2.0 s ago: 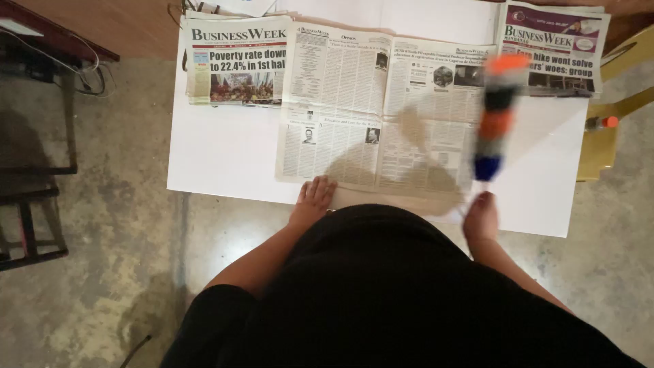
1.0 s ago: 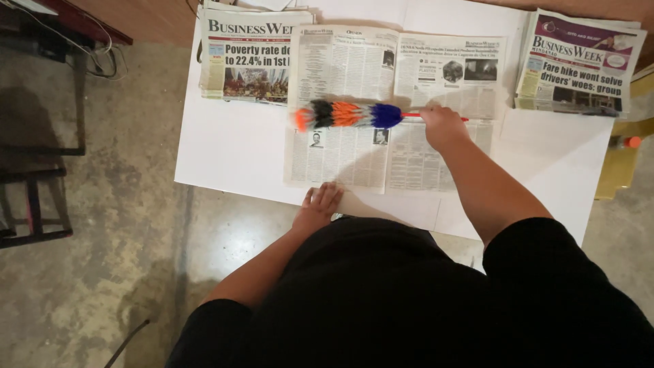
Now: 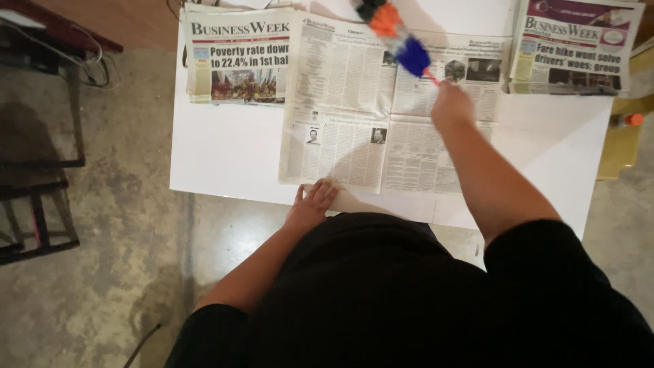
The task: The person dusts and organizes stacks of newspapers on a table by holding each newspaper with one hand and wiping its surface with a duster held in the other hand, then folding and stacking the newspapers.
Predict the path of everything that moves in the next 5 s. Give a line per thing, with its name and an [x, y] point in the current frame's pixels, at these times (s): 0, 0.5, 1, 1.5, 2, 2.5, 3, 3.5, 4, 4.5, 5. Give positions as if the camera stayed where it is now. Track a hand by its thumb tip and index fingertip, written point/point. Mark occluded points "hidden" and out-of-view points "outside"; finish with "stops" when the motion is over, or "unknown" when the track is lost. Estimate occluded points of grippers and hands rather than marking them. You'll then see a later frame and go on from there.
multicolored duster with red handle: [393, 33] [415, 142] [445, 87] [534, 174] [558, 165] stops
BusinessWeek newspaper with 'Fare hike' headline: [390, 112] [394, 107] [392, 108] [392, 105] [393, 115] [390, 118] [388, 118] [389, 118] [393, 120] [393, 122] [385, 129]
left hand: [327, 217]/[335, 188] [330, 213]/[338, 185] [333, 208]/[337, 183] [337, 209]/[336, 181] [388, 194]/[398, 185] [414, 206]/[431, 177] [417, 201]/[432, 181] [425, 185]/[443, 170] [455, 201]/[466, 177] [456, 195]/[459, 174] [380, 147]/[379, 143]
right hand: [443, 93]/[441, 91] [490, 171]/[476, 164] [463, 167]/[462, 169] [524, 244]/[524, 243] [528, 229]/[530, 232] [526, 223]/[545, 221] [477, 199]/[487, 188] [481, 183]/[476, 186] [463, 180]/[463, 188] [456, 176]/[456, 187] [461, 186]/[468, 203]

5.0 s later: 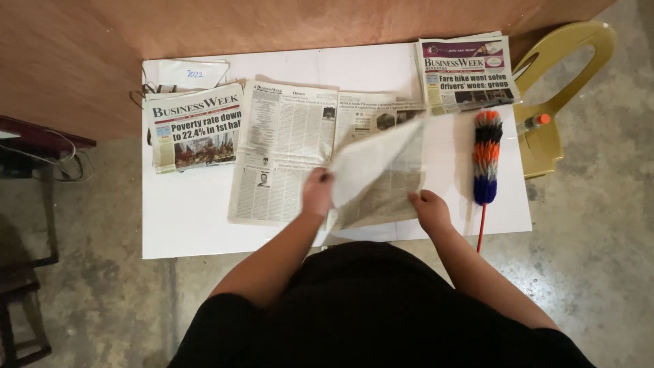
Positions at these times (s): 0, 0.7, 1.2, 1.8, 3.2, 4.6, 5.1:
multicolored duster with red handle: [486, 165] [486, 165] [486, 165] [481, 160] [322, 105] [351, 129] [379, 111]
left hand: [331, 175]/[330, 173] [266, 213]/[264, 214] [255, 225]/[249, 226] [306, 250]/[304, 225] [308, 250]/[304, 227] [302, 248]/[309, 218] [309, 242]/[308, 217]
right hand: [410, 194]/[421, 209] [432, 187]/[432, 200] [433, 189]/[435, 200] [471, 211]/[478, 210] [373, 132]/[372, 131] [388, 170]/[391, 170] [397, 162]/[398, 164]

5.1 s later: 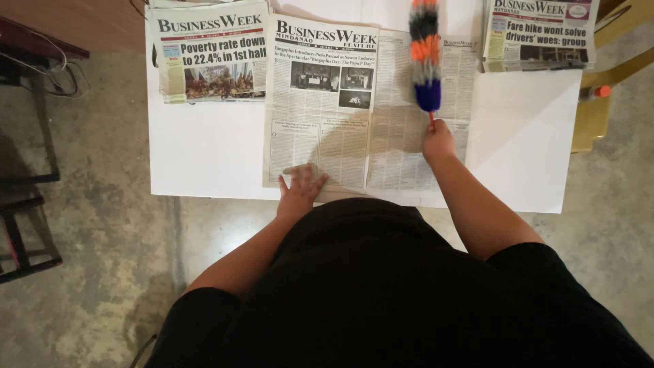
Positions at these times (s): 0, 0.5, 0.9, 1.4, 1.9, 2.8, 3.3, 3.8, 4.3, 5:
multicolored duster with red handle: [426, 61] [410, 132] [465, 67] [418, 154] [538, 157] [535, 138] stops
BusinessWeek newspaper with 'Fare hike' headline: [371, 112] [369, 107] [371, 107] [372, 105] [370, 113] [360, 117] [413, 108] [418, 106] [412, 105] [403, 108]
left hand: [323, 199]/[325, 173] [311, 201]/[322, 172] [317, 200]/[322, 171] [314, 198]/[322, 169] [308, 199]/[320, 168] [268, 148]/[268, 141] [426, 178]/[426, 148] [368, 155]/[369, 123] [368, 157]/[355, 118] [350, 125]/[348, 110]
right hand: [431, 124]/[431, 127] [478, 162]/[459, 151] [476, 133]/[476, 134] [455, 206]/[447, 196] [503, 210]/[507, 210] [407, 166]/[424, 138] [404, 169]/[416, 140] [407, 156]/[410, 134] [458, 143]/[455, 147] [431, 156]/[431, 152]

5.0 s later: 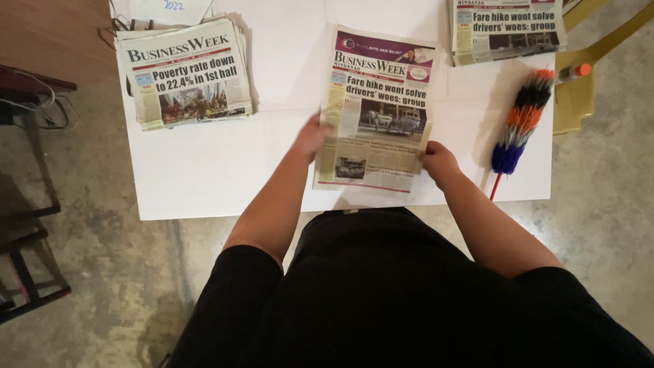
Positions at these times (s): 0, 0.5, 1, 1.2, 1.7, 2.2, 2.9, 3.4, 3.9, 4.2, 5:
BusinessWeek newspaper with 'Fare hike' headline: [377, 112] [391, 99] [404, 99] [424, 69] outside [499, 5] [471, 23] stops
BusinessWeek newspaper with 'Poverty rate' headline: [187, 76] [187, 76] [187, 76] [187, 76] [187, 76] [187, 76] [187, 76] [186, 78] [194, 74] [228, 74] [341, 134]
left hand: [332, 131]/[330, 116] [359, 114]/[358, 111] [351, 163]/[348, 134] [320, 177]/[300, 149] [311, 189]/[294, 156] [309, 187]/[293, 154] [244, 93]/[222, 71] [243, 109]/[227, 88] [230, 98]/[232, 87] [259, 94]/[259, 87] [288, 120]/[276, 103]
right hand: [417, 154]/[418, 149] [422, 107]/[388, 129] [415, 116]/[406, 108] [425, 100]/[422, 85] [495, 30]/[492, 26] [502, 42]/[495, 37] [392, 159]/[386, 155] [386, 172]/[379, 172] [384, 175]/[376, 177] [387, 170]/[378, 173] [381, 155]/[379, 149]

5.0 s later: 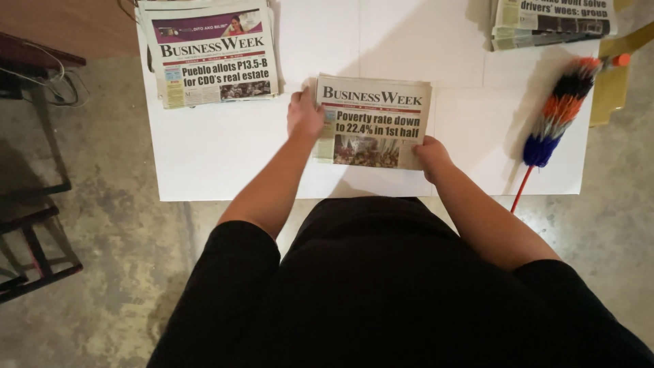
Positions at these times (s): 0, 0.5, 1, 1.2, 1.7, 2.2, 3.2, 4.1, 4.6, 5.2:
BusinessWeek newspaper with 'Poverty rate' headline: [372, 123] [375, 121] [375, 124] [376, 124] [374, 112] [413, 98] [387, 103] [386, 99] [369, 82] [369, 85]
left hand: [320, 105]/[308, 86] [322, 92]/[321, 91] [318, 89]/[319, 94] [317, 97]/[313, 93] [335, 125]/[337, 115] [333, 117]/[337, 114] [356, 127]/[356, 98] [372, 131]/[357, 98] [364, 124]/[349, 88] [357, 170]/[362, 138]
right hand: [413, 147]/[410, 140] [413, 145]/[411, 139] [415, 145]/[411, 136] [419, 143]/[414, 132] [421, 136]/[417, 123] [449, 119]/[459, 79] [399, 105]/[419, 84] [403, 120]/[421, 88] [437, 135]/[460, 106] [496, 175]/[507, 172]

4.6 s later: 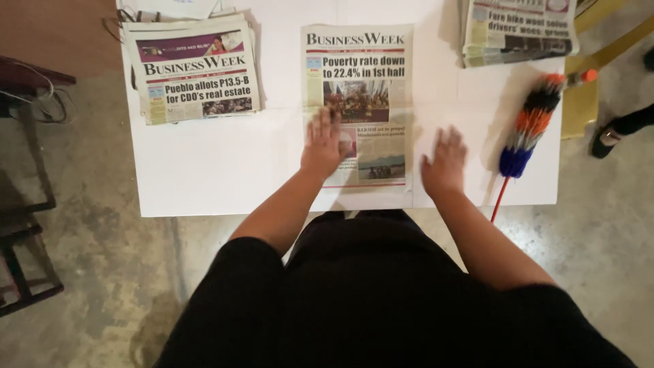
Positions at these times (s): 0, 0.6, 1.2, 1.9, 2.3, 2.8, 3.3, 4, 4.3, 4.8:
multicolored duster with red handle: [527, 133] [522, 139] [345, 172] [388, 39] [325, 138] [345, 129] [504, 160] [509, 145] stops
left hand: [353, 147]/[338, 113] [348, 191]/[351, 160] [327, 209]/[335, 191] [331, 211]/[337, 192] [330, 209]/[337, 191] [327, 211]/[335, 192] [340, 194]/[348, 180] [347, 192]/[354, 184] [354, 186]/[354, 180] [354, 180]/[357, 181]
right hand: [424, 156]/[444, 129] [483, 193]/[493, 189] [416, 175]/[411, 173] [430, 105]/[430, 103] [403, 149]/[394, 143] [408, 177]/[403, 173] [499, 229]/[499, 226] [498, 213]/[499, 213] [494, 217]/[493, 216] [486, 216]/[485, 215]

